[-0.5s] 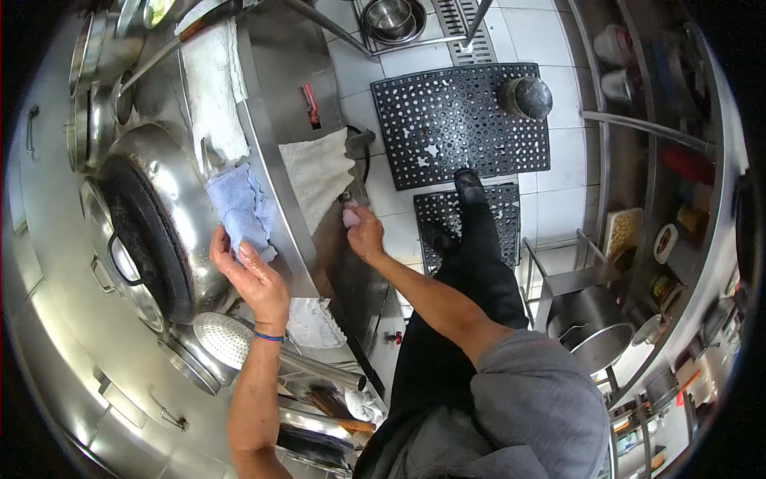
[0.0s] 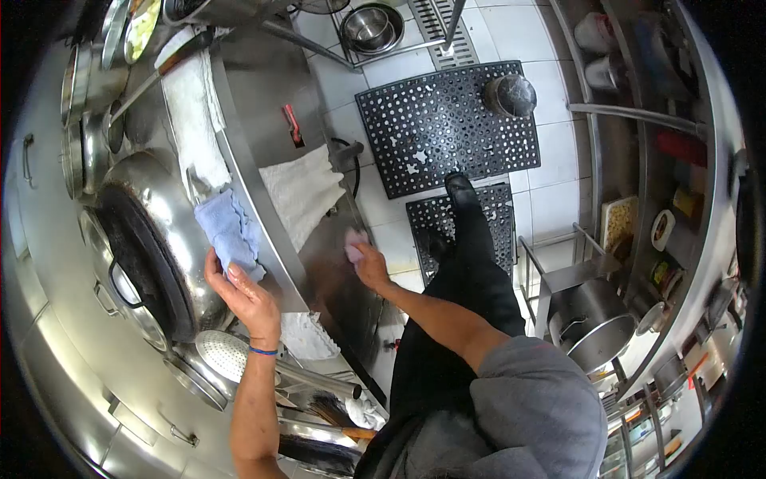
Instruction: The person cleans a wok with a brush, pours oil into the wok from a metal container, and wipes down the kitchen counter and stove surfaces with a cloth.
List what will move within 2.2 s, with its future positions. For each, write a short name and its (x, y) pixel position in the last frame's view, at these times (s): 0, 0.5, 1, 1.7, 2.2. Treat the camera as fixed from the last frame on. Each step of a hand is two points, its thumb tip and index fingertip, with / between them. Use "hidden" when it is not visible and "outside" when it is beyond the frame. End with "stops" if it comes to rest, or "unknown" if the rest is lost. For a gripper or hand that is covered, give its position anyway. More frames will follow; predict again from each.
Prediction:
pink cloth: (354, 245) (337, 165) (369, 247) (357, 214) (268, 71)
right hand: (361, 259)/(352, 244) (325, 161)/(324, 165) (358, 216)/(354, 219) (343, 189)/(341, 195) (274, 95)/(260, 76)

